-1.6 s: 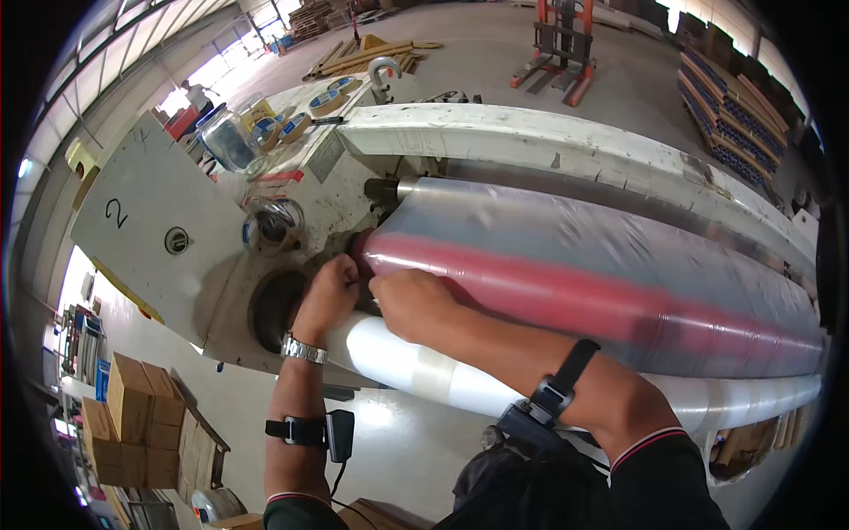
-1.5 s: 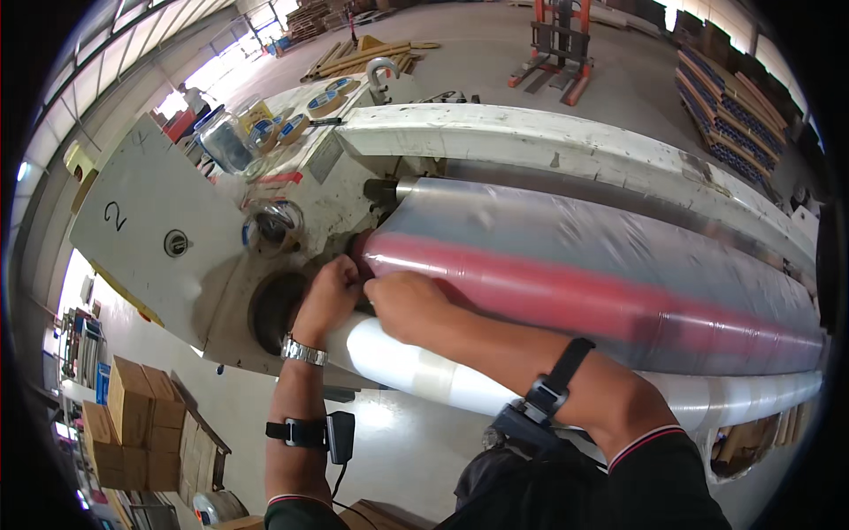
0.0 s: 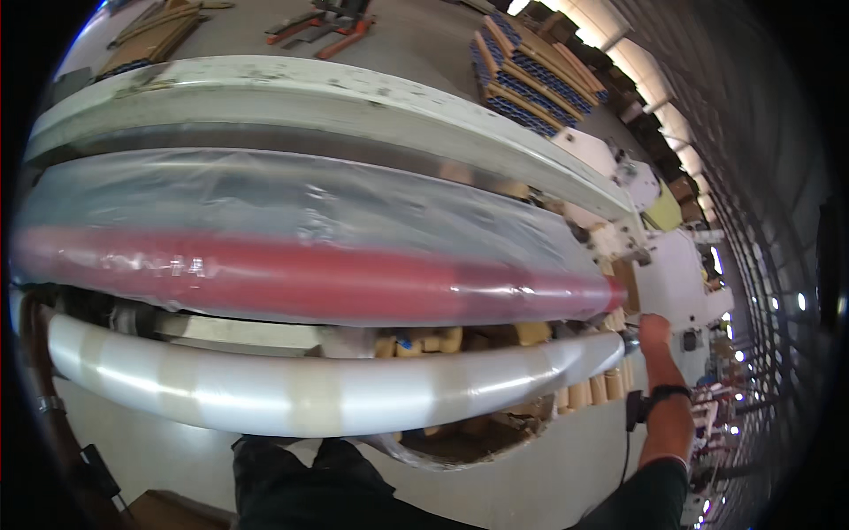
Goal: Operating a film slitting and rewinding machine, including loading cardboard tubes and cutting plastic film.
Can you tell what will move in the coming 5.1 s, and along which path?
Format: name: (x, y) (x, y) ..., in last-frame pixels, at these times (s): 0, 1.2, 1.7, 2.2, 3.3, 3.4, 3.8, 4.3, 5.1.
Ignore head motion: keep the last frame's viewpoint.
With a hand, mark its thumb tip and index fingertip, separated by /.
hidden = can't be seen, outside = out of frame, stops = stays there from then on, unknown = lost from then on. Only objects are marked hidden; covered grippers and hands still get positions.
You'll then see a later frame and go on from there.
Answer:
white plastic film roll: (312, 395) (132, 329) (262, 375) (435, 308) (539, 333) (567, 331) (618, 329) (644, 347) (700, 448)
hinged metal shaft support arm: (645, 337) hidden hidden (637, 254) stops
right hand: (641, 324)/(640, 324) (195, 409)/(164, 334) (207, 399)/(207, 325) (325, 410)/(321, 348) (619, 352)/(612, 339) (647, 343)/(638, 328) (684, 331)/(677, 320) (698, 363)/(694, 352) (659, 477)/(673, 486)

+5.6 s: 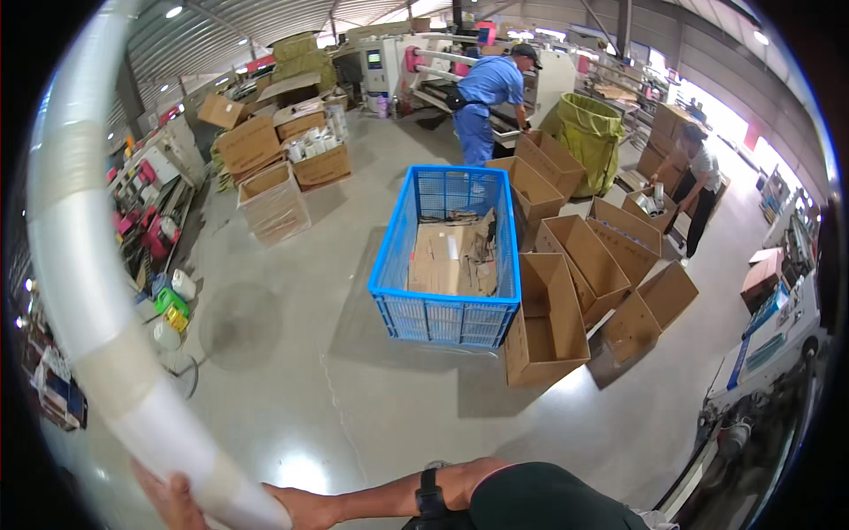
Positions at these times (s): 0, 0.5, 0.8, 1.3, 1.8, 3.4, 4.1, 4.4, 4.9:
white plastic film roll: (82, 291) (359, 272) (395, 263) (421, 225) (642, 333) stops
left hand: (171, 472)/(140, 445) (312, 494)/(305, 487) (276, 489)/(274, 489) (379, 291)/(364, 280) (350, 400)/(331, 403) unknown
right hand: outside/(244, 502) (352, 316)/(341, 317) (388, 263)/(380, 269) (423, 217)/(416, 224) (421, 323)/(420, 324) unknown

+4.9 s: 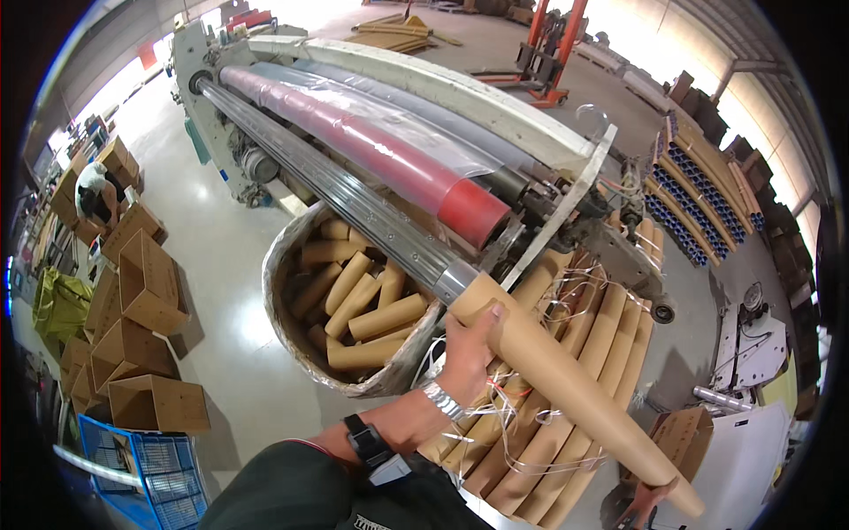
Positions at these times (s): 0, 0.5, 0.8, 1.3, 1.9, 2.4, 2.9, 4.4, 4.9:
long brown cardboard tube: (570, 387) (445, 282) (351, 202) (297, 158) (266, 145) (262, 125) (279, 119) (266, 115) (295, 89)
left hand: (492, 302)/(481, 296) (352, 206)/(368, 205) (329, 181)/(342, 183) (292, 147)/(301, 152) (252, 115)/(259, 118) (264, 113)/(264, 121) (324, 144)/(309, 150) (277, 218)/(286, 204) (183, 225)/(185, 228)
right hand: (662, 474)/(681, 473) (638, 431)/(635, 415) (333, 322)/(341, 299) (417, 275)/(429, 228) (369, 316)/(371, 303) (380, 287)/(379, 278) (396, 319)/(405, 289) (338, 202)/(356, 161) unknown

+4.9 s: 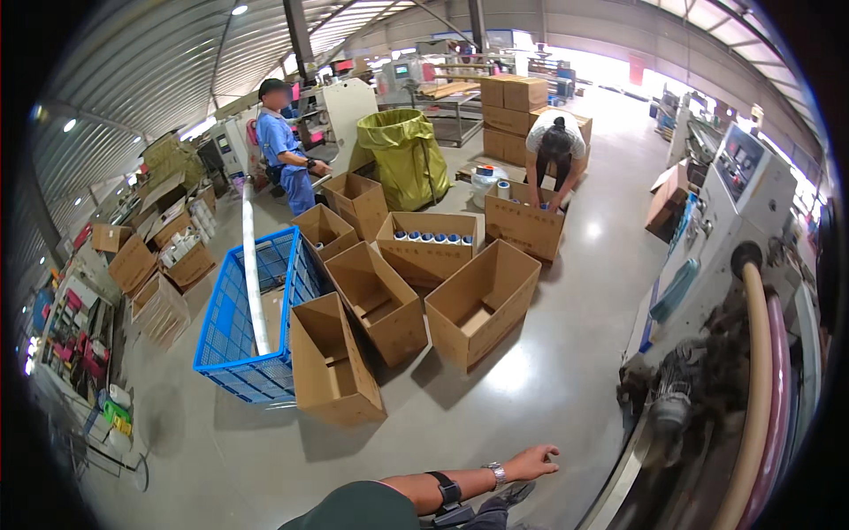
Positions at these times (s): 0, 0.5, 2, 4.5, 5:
left hand: (557, 466)/(556, 452) (637, 328)/(629, 320) (692, 188)/(693, 192) unknown

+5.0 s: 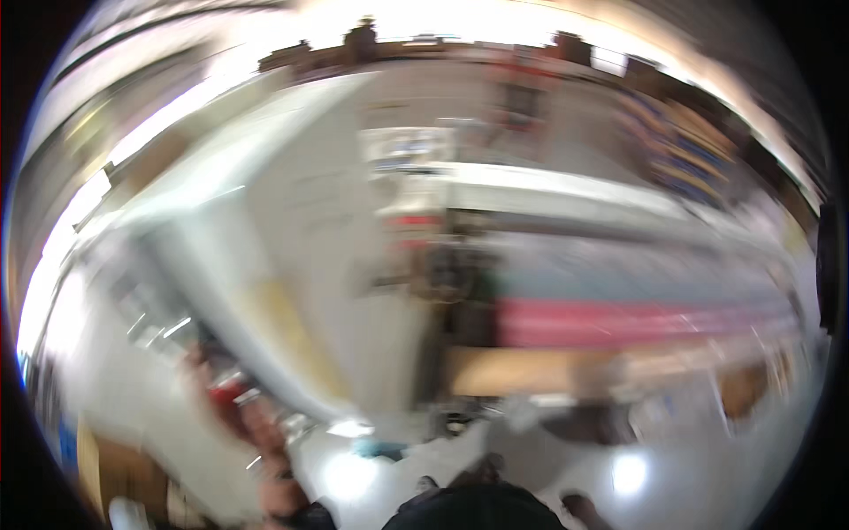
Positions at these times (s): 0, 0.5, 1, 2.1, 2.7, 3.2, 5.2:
left hand: (258, 396)/(204, 369) (218, 401)/(185, 373) (208, 411)/(160, 389) (462, 471)/(464, 468) (586, 439)/(579, 434) (626, 435)/(618, 430) (676, 441)/(673, 435)
right hand: (574, 487)/(564, 485) (541, 468)/(538, 471) (532, 523)/(529, 523) outside outside (661, 525)/(653, 526) (732, 428)/(726, 432)

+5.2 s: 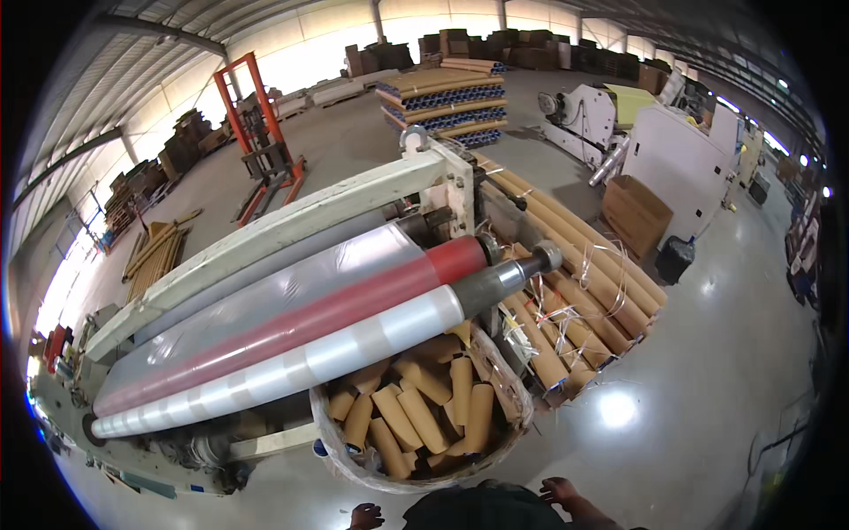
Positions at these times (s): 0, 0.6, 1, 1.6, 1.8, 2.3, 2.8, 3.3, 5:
left hand: (381, 511)/(377, 502) outside outside outside outside outside outside outside outside
right hand: (546, 480)/(544, 483) (566, 441)/(565, 442) (587, 451)/(586, 452) (579, 437)/(578, 437) (578, 439)/(578, 440) (585, 444)/(584, 446) (586, 446)/(585, 448) (587, 447)/(586, 450) (505, 483)/(503, 478)

